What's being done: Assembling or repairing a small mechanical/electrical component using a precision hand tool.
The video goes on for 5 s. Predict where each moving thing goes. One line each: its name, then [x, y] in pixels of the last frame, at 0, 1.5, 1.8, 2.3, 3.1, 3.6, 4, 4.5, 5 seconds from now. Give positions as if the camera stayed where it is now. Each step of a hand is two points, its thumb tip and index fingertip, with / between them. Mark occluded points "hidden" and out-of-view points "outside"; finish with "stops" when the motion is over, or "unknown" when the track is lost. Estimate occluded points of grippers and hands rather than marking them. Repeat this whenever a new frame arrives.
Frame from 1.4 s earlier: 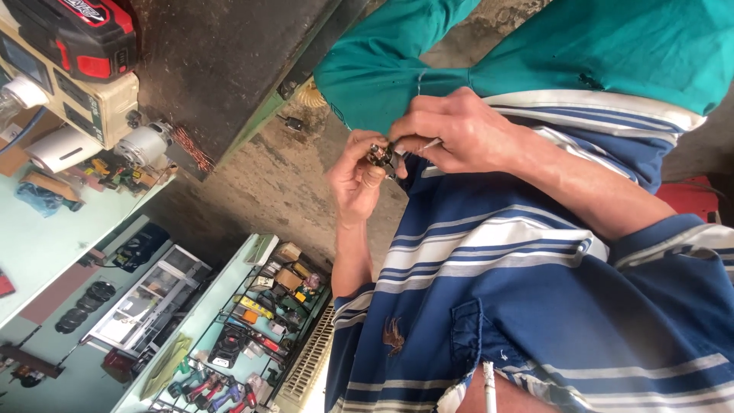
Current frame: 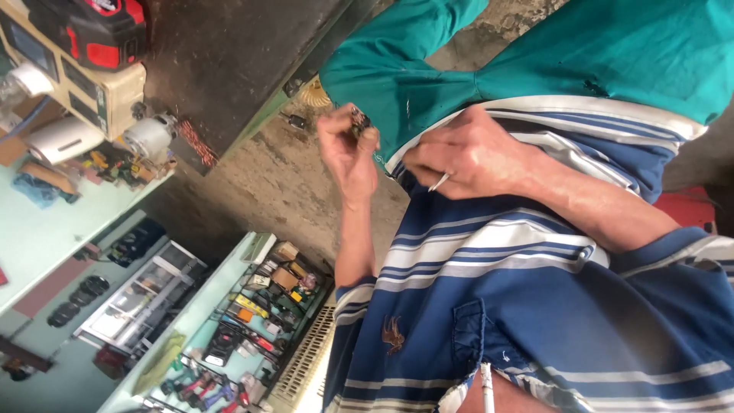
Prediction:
small motor armature: [360, 122] [360, 123] [381, 134] [391, 147] [394, 162] [347, 120] [339, 130] [383, 137] [375, 134]
metal tweezers: [439, 181] [431, 176] [448, 150] [469, 96] [463, 89] [452, 96] [470, 105] [441, 143] [436, 171]
left hand: [368, 125]/[356, 120] [374, 126]/[355, 118] [398, 142]/[380, 129] [392, 162]/[392, 136] [391, 171]/[397, 150] [345, 123]/[337, 117] [325, 133]/[330, 124] [402, 145]/[373, 125] [395, 137]/[372, 124]
right hand: [407, 168]/[413, 171] [407, 147]/[407, 148] [413, 127]/[413, 129] [431, 82]/[434, 82] [430, 75]/[434, 77] [443, 88]/[433, 89] [433, 106]/[435, 105] [409, 155]/[390, 103] [408, 147]/[402, 143]

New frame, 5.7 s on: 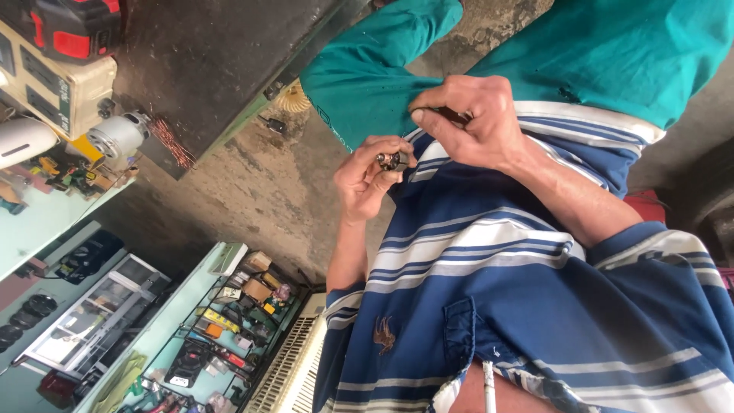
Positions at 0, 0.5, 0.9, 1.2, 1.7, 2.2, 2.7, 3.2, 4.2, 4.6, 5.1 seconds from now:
small motor armature: [396, 162] [386, 148] [363, 142] [367, 138] [381, 135] [390, 159] [361, 135] [372, 132] [392, 169] [352, 131] [335, 126]
metal tweezers: [461, 116] [473, 97] [463, 118] [456, 134] [444, 161] [464, 125] [467, 102] [461, 104] [447, 109] [446, 116] [469, 141]
left hand: [395, 172]/[397, 148] [394, 154]/[392, 135] [367, 156]/[359, 126] [372, 149]/[361, 119] [391, 149]/[381, 121] [393, 173]/[398, 140] [357, 142]/[357, 116] [389, 140]/[365, 119] [390, 181]/[402, 156] [350, 133]/[346, 111] [336, 130]/[325, 109]
right hand: [415, 109]/[413, 112] [432, 92]/[434, 100] [405, 133]/[398, 78] [388, 155]/[386, 106] [412, 132]/[407, 135] [424, 101]/[422, 103] [436, 94]/[434, 98] [392, 155]/[383, 105] [411, 104]/[416, 106] [419, 123]/[417, 117] [435, 141]/[435, 140]

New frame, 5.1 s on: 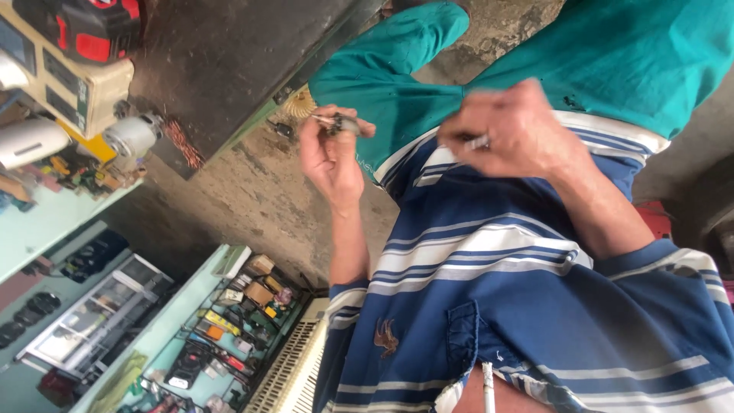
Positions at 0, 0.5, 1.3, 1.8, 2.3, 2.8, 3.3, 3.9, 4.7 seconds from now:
small motor armature: [344, 125] [377, 133] [367, 132] [383, 137] [383, 134] [408, 159] [384, 120] [440, 117] [475, 141]
metal tweezers: [476, 142] [451, 145] [477, 104] [432, 150] [460, 160] [473, 102] [505, 113] [518, 146] [537, 195]
left hand: [345, 130]/[334, 109] [394, 138]/[378, 115] [367, 138]/[362, 119] [394, 147]/[376, 118] [395, 145]/[381, 117] [408, 170]/[419, 143] [374, 125]/[386, 99] [436, 130]/[434, 94] [487, 153]/[481, 123]
right hand: [442, 142]/[443, 141] [414, 143]/[408, 129] [445, 103]/[445, 103] [402, 143]/[400, 114] [418, 142]/[414, 139] [425, 100]/[433, 101] [464, 108]/[470, 107] [512, 152]/[558, 91] [502, 162]/[502, 153]

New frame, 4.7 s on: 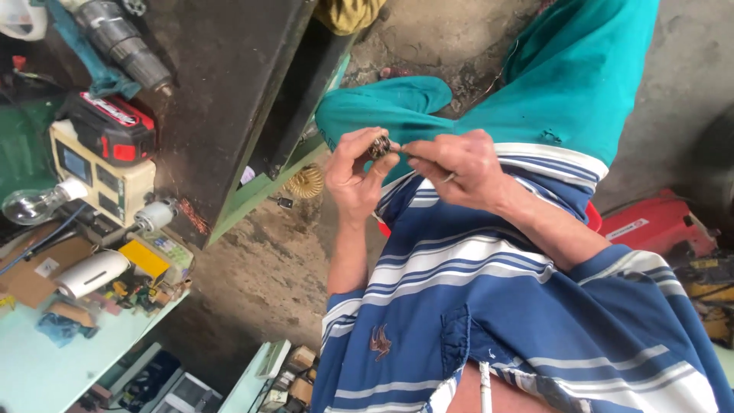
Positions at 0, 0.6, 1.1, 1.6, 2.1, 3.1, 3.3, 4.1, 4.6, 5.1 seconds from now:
small motor armature: [380, 146] [413, 172] [377, 149] [383, 142] [381, 154] [401, 180] [374, 150] [372, 134] [393, 162] [398, 184]
metal tweezers: [448, 177] hidden hidden [426, 158] [457, 167] [450, 125] [449, 119] [408, 192] [447, 159] [451, 149]
left hand: [393, 153]/[378, 131] [414, 182]/[423, 158] [377, 158]/[376, 140] [401, 151]/[378, 124] [396, 166]/[380, 137] [408, 190]/[410, 170] [372, 159]/[369, 135] [391, 139]/[370, 130] [398, 174]/[396, 148] [395, 197]/[406, 173]
right hand: [412, 159]/[406, 151] [421, 125]/[419, 125] [440, 117]/[440, 118] [394, 163]/[389, 121] [416, 157]/[411, 149] [428, 113]/[428, 117] [434, 121]/[432, 121] [404, 161]/[401, 157] [422, 133]/[421, 132] [425, 132]/[423, 133]

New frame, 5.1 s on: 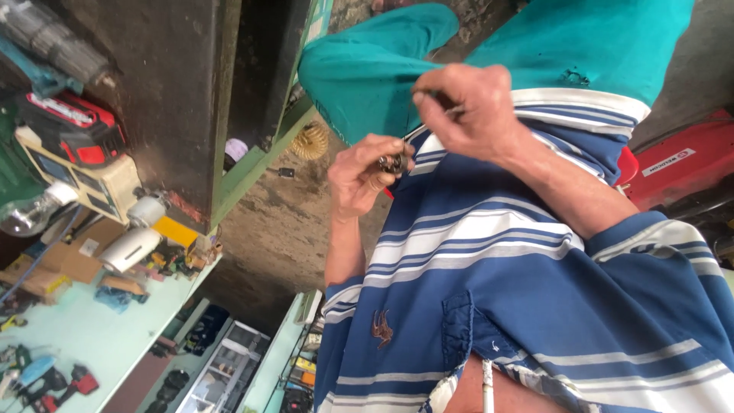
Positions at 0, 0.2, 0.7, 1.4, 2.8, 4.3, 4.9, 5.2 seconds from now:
small motor armature: [392, 162] [369, 136] [342, 135] [357, 115] [368, 140] [373, 141] [378, 143] [380, 137]
metal tweezers: [453, 110] [453, 94] [443, 100] [419, 156] [448, 77] [418, 148] [424, 139] [434, 117]
left hand: [390, 177]/[400, 146] [364, 148]/[368, 120] [328, 143]/[339, 121] [347, 118]/[347, 102] [360, 153]/[376, 132] [360, 147]/[368, 129] [358, 140]/[376, 125] [356, 130]/[376, 118]
right hand: [421, 92]/[418, 93] [432, 89]/[426, 93] [419, 108]/[403, 71] [390, 136]/[385, 132] [428, 77]/[424, 65] [391, 174]/[394, 159] [393, 181]/[400, 167] [397, 166]/[398, 154]

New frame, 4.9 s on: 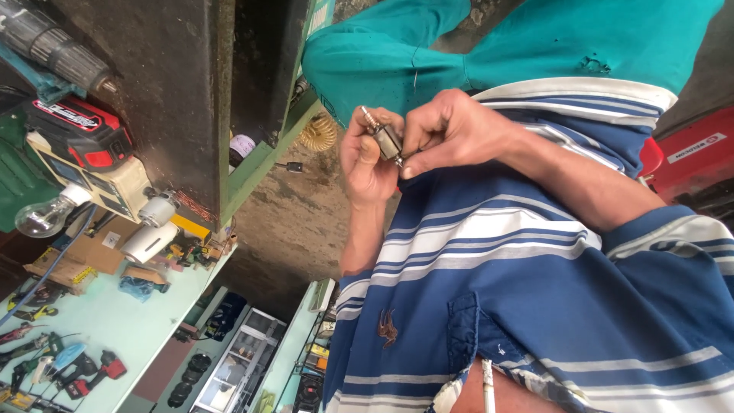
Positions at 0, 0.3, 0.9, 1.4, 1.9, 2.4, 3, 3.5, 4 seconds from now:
small motor armature: [385, 140] [387, 134] [386, 124] [379, 112] [376, 127] [360, 125] [369, 138] [376, 148] [386, 154]
metal tweezers: [434, 135] [443, 111] [426, 130] [422, 115] [420, 134] [415, 148] [443, 137] [454, 114] [445, 120]
left hand: [364, 138]/[383, 121] [362, 127]/[382, 113] [374, 132]/[375, 117] [367, 121]/[365, 108] [377, 140]/[351, 128] [346, 135]/[343, 118] [383, 150]/[367, 126] [367, 156]/[384, 132] [377, 161]/[389, 136]
right hand: [401, 179]/[408, 164] [405, 163]/[406, 151] [397, 150]/[411, 144] [399, 122]/[408, 120] [393, 131]/[413, 140] [386, 148]/[389, 140] [396, 133]/[394, 130] [398, 118]/[403, 106] [405, 97]/[408, 102]

